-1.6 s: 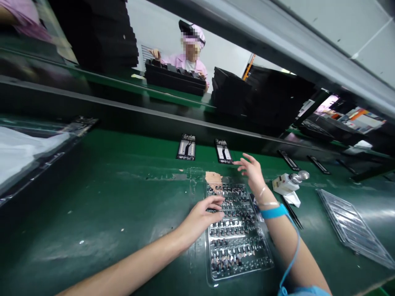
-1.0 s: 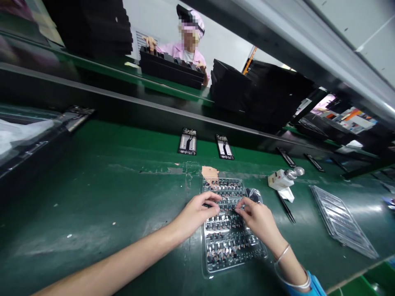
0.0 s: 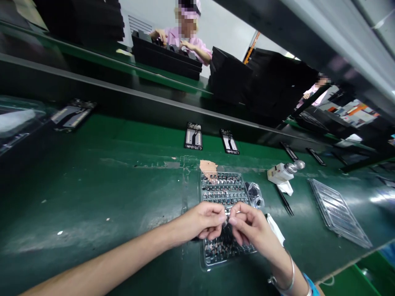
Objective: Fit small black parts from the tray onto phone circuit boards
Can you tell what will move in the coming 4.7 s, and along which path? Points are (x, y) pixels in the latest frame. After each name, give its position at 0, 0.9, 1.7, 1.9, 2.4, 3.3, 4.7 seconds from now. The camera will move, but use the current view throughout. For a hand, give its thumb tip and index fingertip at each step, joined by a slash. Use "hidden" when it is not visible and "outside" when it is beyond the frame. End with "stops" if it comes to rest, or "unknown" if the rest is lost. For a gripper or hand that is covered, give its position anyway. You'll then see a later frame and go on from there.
open phone with circuit board: (194, 136) (194, 136) (203, 157) (221, 226) (237, 255) (229, 250) (230, 224)
small black part: (226, 218) (226, 219) (200, 165) (222, 201) (228, 207) hidden hidden
left hand: (230, 217)/(221, 228) (229, 219)/(226, 224) (200, 166)/(202, 168) (223, 200)/(221, 203) (221, 207)/(229, 211) (227, 223)/(227, 217) (218, 202)/(249, 219)
right hand: (231, 217)/(233, 222) (241, 178)/(243, 177) (210, 174)/(220, 155) (238, 198)/(238, 184) (239, 210)/(232, 211) (230, 214)/(232, 216) (249, 207)/(245, 204)

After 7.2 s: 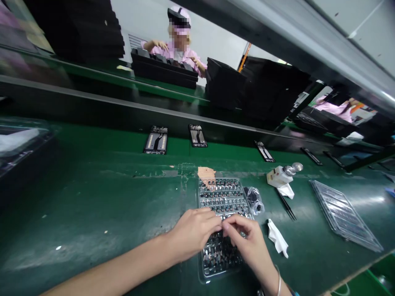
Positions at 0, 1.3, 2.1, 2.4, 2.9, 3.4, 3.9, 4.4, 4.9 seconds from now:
open phone with circuit board: (156, 140) (156, 140) (156, 140) (156, 140) (156, 140) (156, 140) (187, 140) (186, 141) (183, 137)
small black part: (222, 224) (222, 232) (222, 231) (221, 223) (219, 224) (217, 209) (216, 203) (210, 191) (205, 187)
left hand: (218, 224)/(214, 233) (220, 232)/(217, 243) (219, 229)/(219, 241) (220, 225)/(218, 239) (221, 222)/(220, 232) (219, 205)/(217, 217) (217, 198)/(220, 212) (209, 188)/(212, 199) (205, 182)/(209, 192)
right hand: (224, 224)/(222, 232) (244, 216)/(243, 221) (260, 209)/(259, 209) (259, 212)/(259, 213) (226, 231)/(221, 229) (220, 170)/(217, 165) (190, 145)/(195, 140) (208, 139)/(212, 136) (190, 140)/(193, 136)

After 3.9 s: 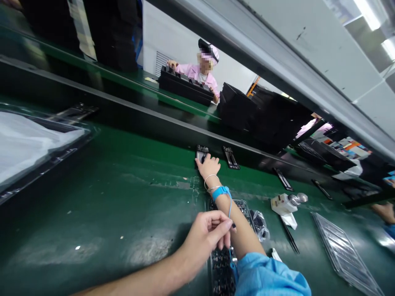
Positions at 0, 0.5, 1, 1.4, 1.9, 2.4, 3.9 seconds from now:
open phone with circuit board: (202, 156) (198, 156) (197, 152) (221, 195) (234, 269) (235, 275) (230, 265)
small black part: (233, 225) (225, 212) (221, 207) (213, 191) (232, 224) hidden hidden
left hand: (235, 220)/(235, 234) (226, 208)/(226, 219) (223, 202)/(224, 212) (214, 189)/(217, 194) (230, 223)/(233, 231) (225, 250)/(248, 250) (236, 260)/(240, 226)
right hand: (202, 160)/(207, 156) (219, 157)/(223, 155) (203, 156)/(206, 152) (227, 213)/(234, 194) (247, 239)/(236, 233) (246, 249)/(239, 246) (249, 237)/(249, 249)

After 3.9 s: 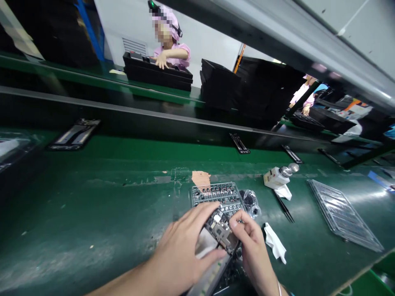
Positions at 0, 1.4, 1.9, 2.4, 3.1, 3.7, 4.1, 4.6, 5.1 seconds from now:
open phone with circuit board: (213, 251) hidden hidden outside outside (180, 146) (180, 141) stops

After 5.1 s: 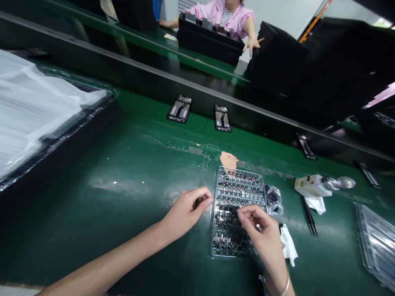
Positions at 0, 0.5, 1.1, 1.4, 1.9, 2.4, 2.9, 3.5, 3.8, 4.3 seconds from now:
left hand: (212, 200)/(210, 209) (218, 242)/(219, 215) (223, 217)/(212, 232) (222, 216)/(213, 230) (223, 229)/(224, 239) (221, 223)/(224, 234) (219, 223)/(219, 234) (220, 216)/(212, 227) (222, 218)/(215, 228) (222, 216)/(216, 226)
right hand: (239, 214)/(238, 215) (229, 224)/(227, 227) (229, 220)/(226, 220) (220, 224)/(220, 226) (269, 222)/(268, 226) (268, 214)/(266, 215) (274, 210)/(275, 208) (281, 212)/(281, 212) (281, 214)/(282, 214) (227, 223)/(224, 222)

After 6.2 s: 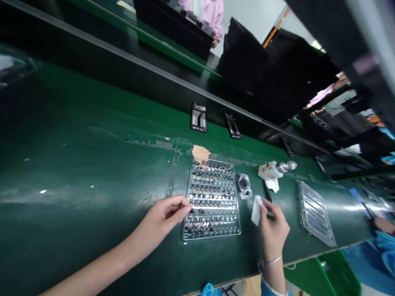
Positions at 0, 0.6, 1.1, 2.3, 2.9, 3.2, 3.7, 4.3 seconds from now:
open phone with circuit board: (199, 118) (199, 118) (199, 118) (199, 118) (213, 121) (216, 120) (166, 186) (176, 247)
white wiping cloth: (258, 210) (285, 170) (228, 198) (262, 207) (259, 210) (257, 212) (253, 217) (253, 217)
small black part: (191, 209) (189, 204) (190, 201) (188, 199) (180, 192) (170, 180) (172, 180) (183, 198)
left hand: (193, 207)/(187, 219) (191, 201)/(184, 213) (190, 202)/(186, 211) (186, 199)/(185, 210) (178, 189)/(178, 200) (170, 175)/(171, 185) (173, 178)/(175, 186) (180, 196)/(181, 200)
right hand: (263, 205)/(262, 199) (283, 169)/(284, 166) (234, 192)/(228, 181) (258, 203)/(255, 196) (217, 132)/(228, 128) (221, 125)/(225, 123) (190, 211)/(200, 183) (202, 205)/(197, 210)

